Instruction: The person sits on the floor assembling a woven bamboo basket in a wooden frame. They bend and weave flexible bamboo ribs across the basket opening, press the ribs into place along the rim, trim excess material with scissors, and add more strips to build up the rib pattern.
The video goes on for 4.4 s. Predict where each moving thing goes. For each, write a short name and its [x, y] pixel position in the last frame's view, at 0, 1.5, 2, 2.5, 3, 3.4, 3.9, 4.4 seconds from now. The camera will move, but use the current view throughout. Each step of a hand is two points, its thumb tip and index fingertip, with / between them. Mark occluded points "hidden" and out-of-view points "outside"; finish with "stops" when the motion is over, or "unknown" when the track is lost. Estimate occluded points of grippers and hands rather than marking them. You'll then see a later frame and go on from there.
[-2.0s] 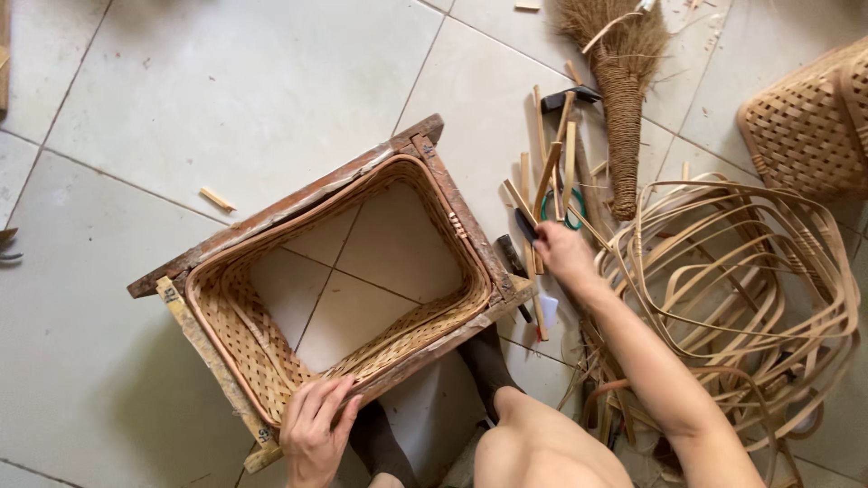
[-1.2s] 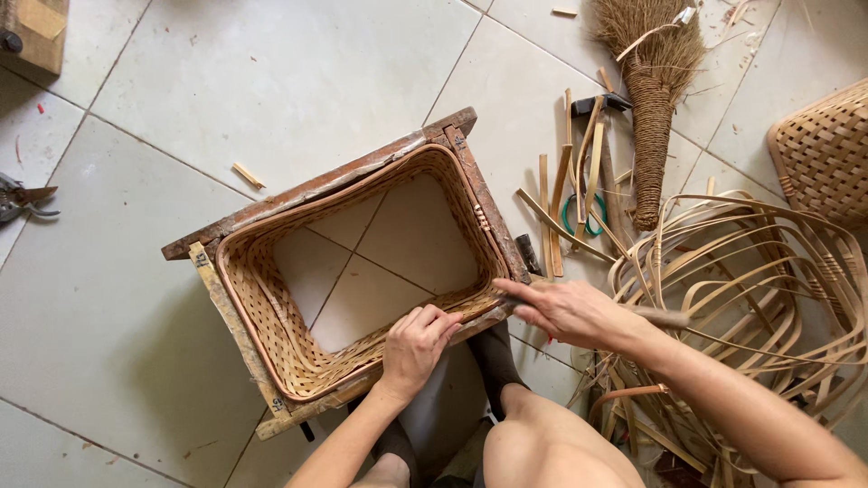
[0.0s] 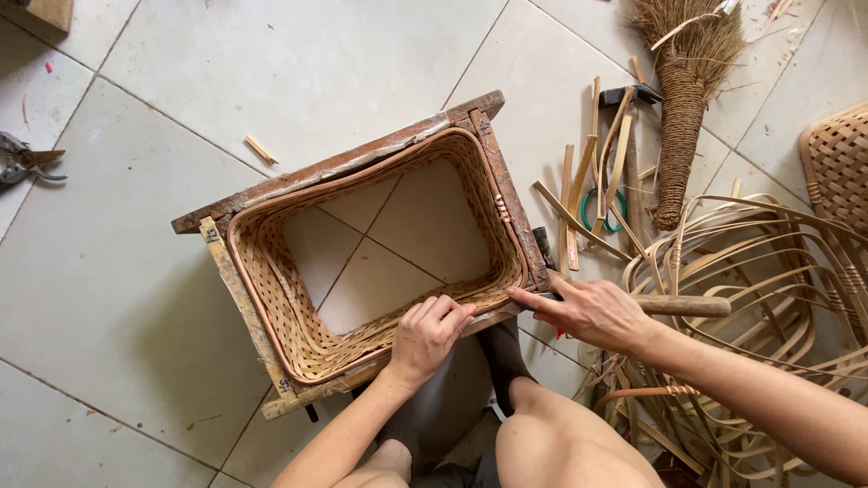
knife with black blade and wooden handle: [627, 304] [540, 306] [582, 229] [571, 261] stops
green-handled scissors: [602, 198] [602, 198] [602, 198] [602, 198] [602, 198] [611, 206] [616, 223] [566, 311]
left hand: [468, 319]/[470, 307] [327, 391]/[320, 359] [411, 343]/[416, 313] [424, 340]/[439, 323] [425, 346]/[429, 322] [423, 346]/[424, 320] [424, 336]/[423, 327] [422, 325]/[418, 321]
right hand: [540, 324]/[508, 284] [464, 334]/[437, 300] [573, 190]/[584, 161] [596, 207]/[608, 185] [605, 220]/[614, 193] [603, 219]/[617, 202] [617, 246]/[628, 221] [569, 323]/[566, 294]

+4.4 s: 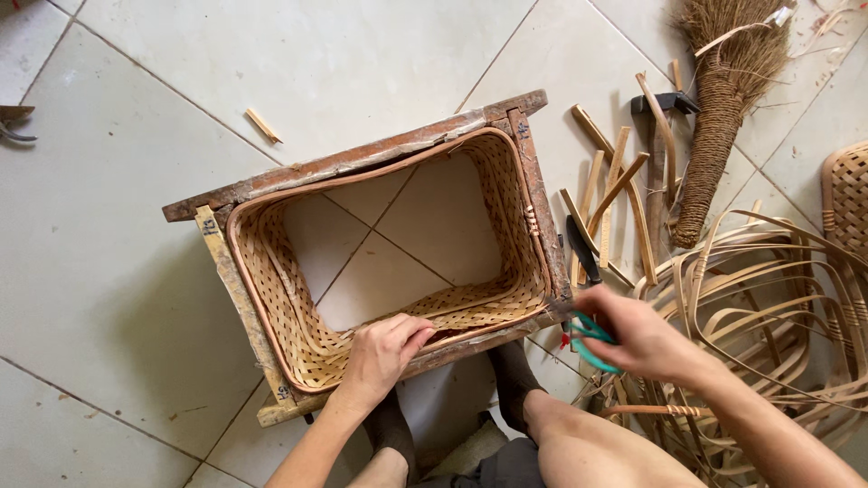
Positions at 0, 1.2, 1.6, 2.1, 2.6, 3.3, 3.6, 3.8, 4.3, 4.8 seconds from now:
green-handled scissors: [580, 329] [526, 325] [512, 324] [512, 325] [498, 324] [473, 325] [472, 325] [472, 322] [461, 326] [449, 329]
left hand: [430, 333]/[426, 326] [426, 330]/[422, 324] [428, 332]/[423, 327] [403, 354]/[405, 338] [396, 348]/[400, 338] [394, 343]/[396, 335] [395, 344]/[397, 335] [386, 357]/[387, 343] [365, 363]/[368, 348] [365, 358]/[367, 347]
right hand: [583, 342]/[581, 311] [530, 339]/[530, 305] [512, 346]/[521, 308] [511, 345]/[515, 309] [503, 345]/[508, 308] [488, 347]/[484, 306] [485, 350]/[482, 308] [480, 348]/[483, 304] [470, 351]/[470, 307] [461, 353]/[459, 309]

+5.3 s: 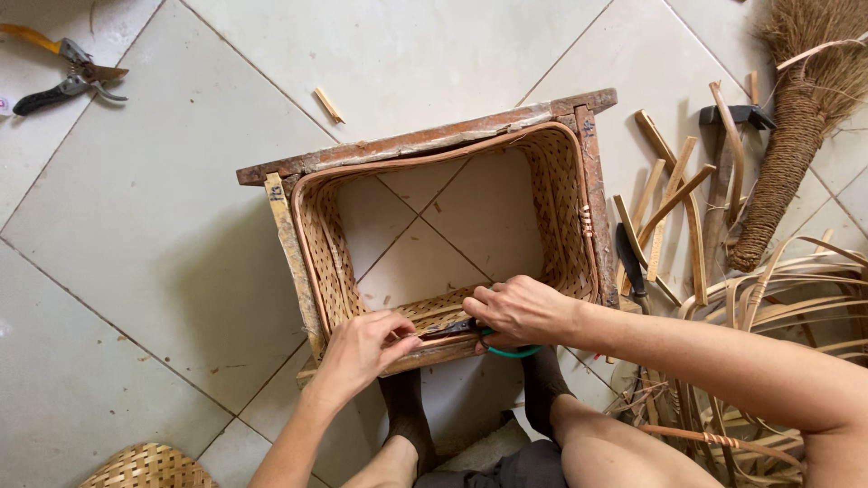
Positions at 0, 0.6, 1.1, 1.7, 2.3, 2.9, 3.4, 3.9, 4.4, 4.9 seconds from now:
green-handled scissors: [476, 328] [473, 328] [457, 331] [443, 331] [455, 330] [448, 330] [440, 331] [437, 334] [418, 340] [674, 80]
left hand: [413, 344]/[407, 333] [403, 337]/[402, 331] [385, 337]/[386, 328] [387, 346]/[386, 332] [389, 336]/[390, 330] [384, 332]/[384, 324] [377, 315]/[380, 304] [367, 314]/[372, 303] [362, 311]/[363, 301] [446, 367]/[451, 324]
right hand: [483, 351]/[482, 308] [479, 347]/[478, 309] [458, 356]/[460, 311] [445, 354]/[452, 311] [454, 356]/[460, 312] [453, 354]/[452, 310] [442, 356]/[444, 312] [440, 358]/[441, 313] [420, 355]/[417, 315] [646, 88]/[661, 92]

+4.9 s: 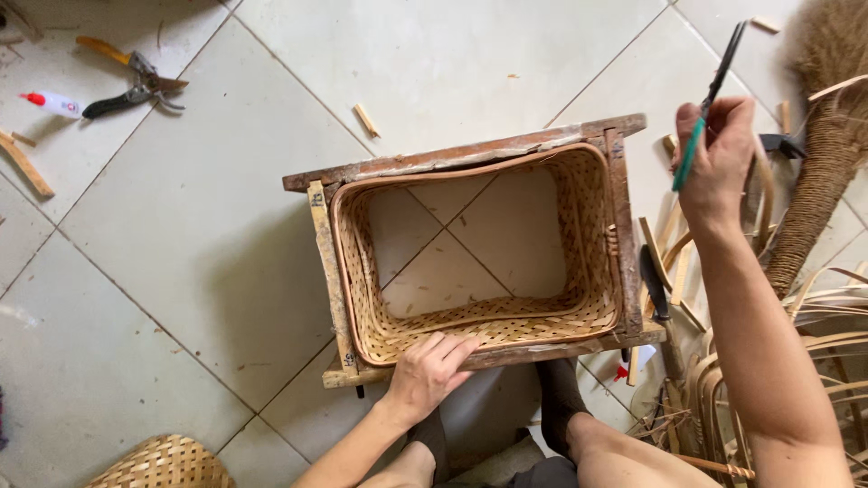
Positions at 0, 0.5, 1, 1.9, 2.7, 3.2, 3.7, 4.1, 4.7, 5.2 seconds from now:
green-handled scissors: [705, 108] [643, 157] [650, 160] stops
thin bamboo rim hoop: hidden hidden hidden hidden outside outside [524, 221] [501, 218] [483, 219] [476, 231]
left hand: [467, 380]/[474, 337] [454, 204]/[452, 176] [453, 185]/[450, 154] [472, 336]/[471, 317] [435, 344]/[441, 326] [453, 339]/[457, 321] [400, 334]/[403, 316] [389, 340]/[385, 331] [407, 364]/[390, 334] [411, 369]/[386, 345]
right hand: [678, 115]/[693, 120] [632, 135]/[637, 123] [477, 179]/[478, 169] [498, 336]/[493, 324] [815, 431]/[799, 395] [760, 384]/[765, 369] [474, 340]/[458, 327] [450, 346]/[423, 332] [440, 340]/[425, 331] [607, 184]/[628, 163]

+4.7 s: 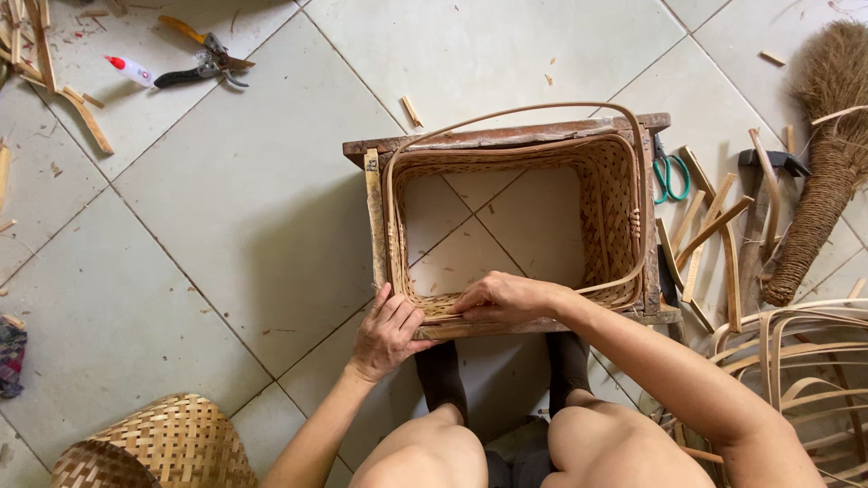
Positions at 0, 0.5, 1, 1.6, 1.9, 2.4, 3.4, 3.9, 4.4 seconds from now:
thin bamboo rim hoop: [515, 210] [511, 217] [502, 221] [500, 226] [501, 229] [510, 218] stops
left hand: [431, 343]/[419, 311] [436, 345]/[416, 320] [436, 349]/[416, 325] [433, 349]/[416, 323] [436, 347]/[416, 323] [441, 335]/[423, 308] [450, 319]/[429, 296] [445, 330]/[426, 301] [450, 337]/[423, 313]
right hand: [468, 317]/[453, 310] [634, 181]/[653, 165] [638, 180]/[637, 190] [628, 341]/[608, 291] [628, 336]/[613, 303] [628, 301]/[613, 296] [623, 291]/[631, 288] [582, 296]/[584, 280] [392, 232]/[399, 217]

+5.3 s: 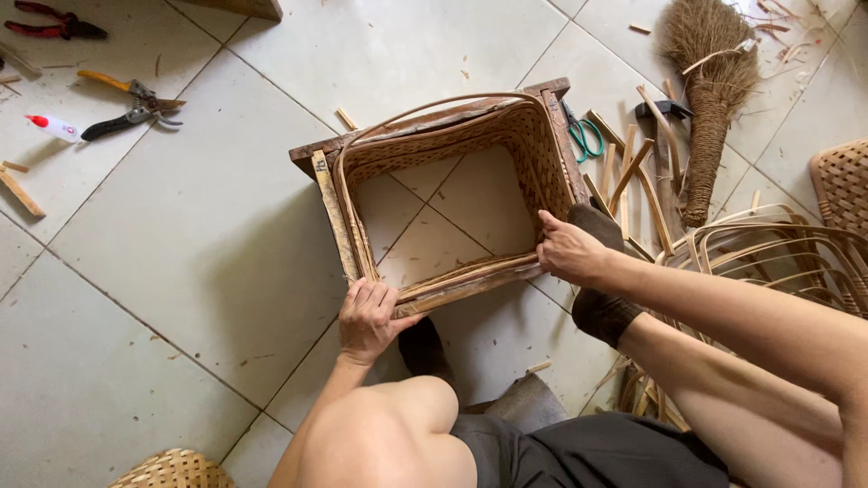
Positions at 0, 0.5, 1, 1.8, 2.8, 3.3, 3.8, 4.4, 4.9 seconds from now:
thin bamboo rim hoop: [450, 194] [449, 191] [450, 201] [457, 211] [444, 211] [439, 220] [440, 220] [444, 213] [451, 221]
left hand: [418, 314]/[393, 292] [421, 316]/[395, 294] [396, 284]/[374, 280] [347, 211]/[319, 212] [451, 158]/[459, 152] [454, 177]/[454, 174] [451, 165]/[450, 166] [454, 171]/[453, 161] [475, 172]/[431, 132]
right hand: [550, 264]/[562, 255] [525, 255]/[530, 231] [446, 128]/[437, 126] [448, 170]/[446, 167] [568, 185]/[568, 165] [553, 172]/[556, 163] [554, 186]/[561, 182] [592, 258]/[565, 240] [453, 326]/[460, 311]

